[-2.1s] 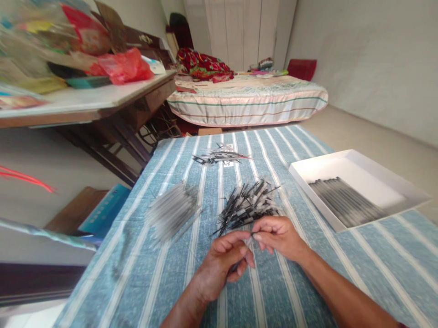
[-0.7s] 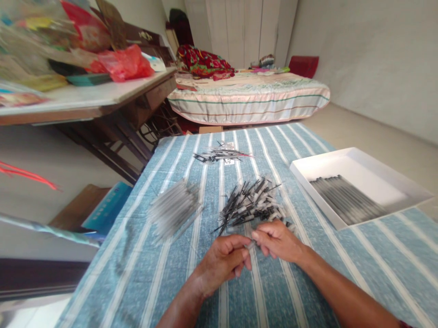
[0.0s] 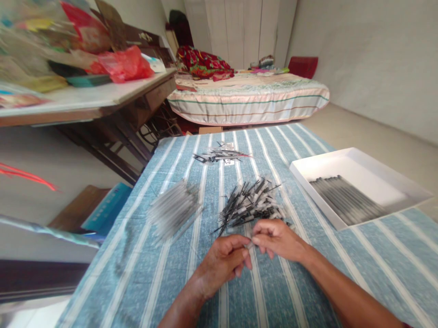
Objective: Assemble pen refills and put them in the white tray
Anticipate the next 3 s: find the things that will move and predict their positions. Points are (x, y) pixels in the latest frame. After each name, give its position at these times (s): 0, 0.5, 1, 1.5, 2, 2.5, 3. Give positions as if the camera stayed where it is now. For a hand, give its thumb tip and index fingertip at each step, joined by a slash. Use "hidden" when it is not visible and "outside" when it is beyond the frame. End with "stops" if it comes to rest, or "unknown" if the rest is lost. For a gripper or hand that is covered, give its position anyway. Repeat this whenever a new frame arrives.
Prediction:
translucent pen barrel: (247, 248) (248, 249) (244, 246) (238, 236) (214, 225) (219, 230) (221, 230)
left hand: (252, 252)/(255, 250) (253, 256)/(254, 254) (249, 252)/(253, 253) (242, 246)/(236, 251) (221, 224)/(216, 222) (224, 225)/(219, 225) (227, 227)/(222, 228)
right hand: (251, 237)/(260, 248) (251, 236)/(264, 249) (249, 232)/(263, 246) (259, 219)/(266, 229) (249, 240)/(253, 246) (247, 248)/(248, 254) (245, 246)/(245, 252)

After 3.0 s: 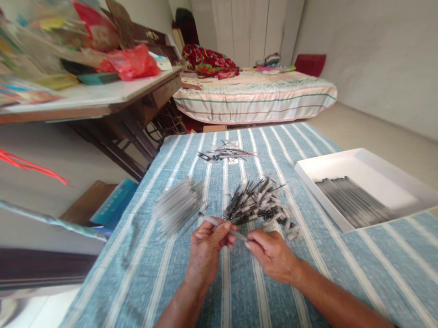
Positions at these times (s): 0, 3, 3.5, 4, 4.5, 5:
translucent pen barrel: (224, 228) (354, 186) hidden hidden hidden hidden
left hand: (231, 224)/(226, 226) (196, 216)/(195, 215) (188, 221)/(189, 223) (195, 220)/(197, 218) (199, 221)/(200, 225) (217, 225)/(218, 223)
right hand: (249, 244)/(249, 250) (354, 168)/(342, 173) (337, 191)/(338, 192) (340, 191)/(341, 190) (288, 207)/(281, 207) (260, 213)/(260, 216)

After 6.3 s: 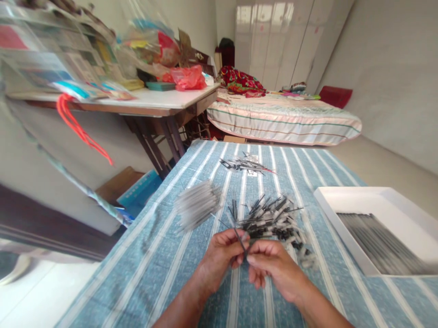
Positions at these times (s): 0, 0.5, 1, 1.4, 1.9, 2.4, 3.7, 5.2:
translucent pen barrel: (244, 240) (247, 236) (255, 251) (256, 250) (251, 245) (250, 243) (251, 243) (254, 253)
black pen refill: (241, 242) (252, 247) (276, 236) (270, 235) (262, 231) (260, 234) (254, 238) hidden
left hand: (249, 242)/(249, 242) (253, 248)/(252, 246) (262, 259)/(262, 256) (260, 254)/(263, 256) (255, 248)/(257, 240) (254, 247)/(258, 238) (254, 245)/(255, 242) (256, 258)/(256, 254)
right hand: (248, 254)/(247, 263) (250, 252)/(253, 262) (289, 218)/(290, 225) (282, 221)/(281, 229) (269, 230)/(266, 233) (263, 232)/(263, 238) (258, 237)/(254, 237) (259, 245)/(262, 253)

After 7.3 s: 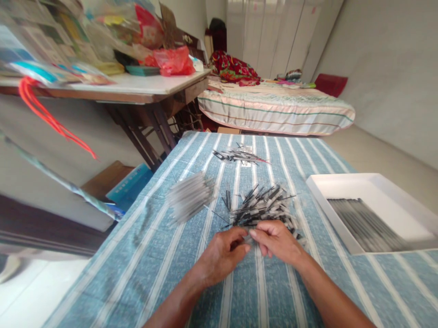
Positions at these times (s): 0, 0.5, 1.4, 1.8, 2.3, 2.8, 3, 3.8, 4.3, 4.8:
translucent pen barrel: (246, 240) (249, 241) (208, 209) (232, 198) (230, 196) (234, 203) (237, 205) (241, 203) (246, 202) (248, 204)
small pen tip cap: hidden hidden hidden hidden hidden hidden (269, 223) (272, 214) stops
left hand: (249, 248)/(251, 249) (249, 249)/(246, 254) (216, 210)/(215, 212) (242, 201)/(241, 203) (235, 193)/(231, 195) (236, 194)/(230, 194) (239, 196)/(235, 193) (237, 197)/(235, 196) (240, 198)/(236, 197) (244, 199)/(241, 198)
right hand: (250, 232)/(262, 247) (252, 229)/(264, 244) (299, 197)/(297, 202) (293, 201)/(290, 205) (293, 200)/(290, 201) (274, 232)/(273, 235) (275, 235)/(268, 230) (277, 218)/(276, 215) (271, 217)/(272, 212) (268, 217)/(268, 213)

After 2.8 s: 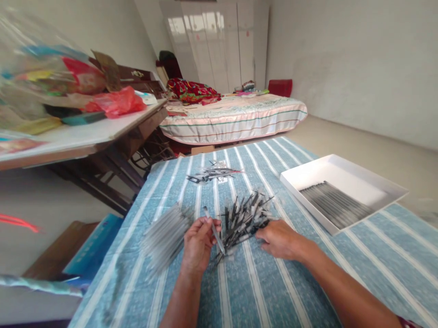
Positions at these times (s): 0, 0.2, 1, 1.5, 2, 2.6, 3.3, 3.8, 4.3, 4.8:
translucent pen barrel: (215, 231) (218, 233) (221, 229) (224, 227) (228, 228) (229, 228) (239, 230) (337, 197) (336, 196) hidden
small pen tip cap: hidden (258, 237) (251, 231) (250, 230) (251, 229) (249, 227) hidden hidden hidden hidden
left hand: (214, 221)/(210, 222) (217, 222)/(215, 220) (216, 224)/(213, 223) (219, 224)/(214, 224) (223, 224)/(220, 223) (226, 226)/(222, 225) (240, 228)/(238, 229) (231, 221)/(227, 224) (227, 222)/(225, 224) (227, 227)/(228, 228)
right hand: (264, 244)/(265, 248) (266, 248)/(259, 244) (256, 234)/(256, 230) (251, 234)/(252, 228) (249, 234)/(249, 229) (249, 231)/(251, 229) (252, 235)/(247, 242) (341, 197)/(337, 199) (337, 198)/(338, 203) (308, 200)/(314, 211)

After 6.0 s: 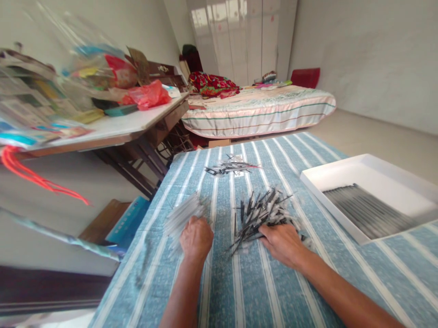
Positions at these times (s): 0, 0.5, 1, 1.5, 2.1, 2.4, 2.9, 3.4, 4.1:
translucent pen barrel: hidden hidden (237, 232) (247, 238) (238, 228) (238, 220) (250, 225) (255, 231) (262, 239)
left hand: (207, 225)/(208, 228) (219, 224)/(222, 225) (243, 238)/(245, 235) (252, 241)/(255, 239) (241, 222)/(241, 216) (243, 222)/(244, 212) (251, 227)/(255, 219) (257, 234)/(262, 223) (265, 244)/(267, 237)
right hand: (264, 238)/(264, 238) (265, 241)/(261, 245) (269, 228)/(262, 227) (265, 232)/(260, 230) (266, 234)/(266, 236) (267, 240)/(266, 241) (281, 231)/(280, 234) (275, 237)/(278, 243) (272, 235)/(271, 234)

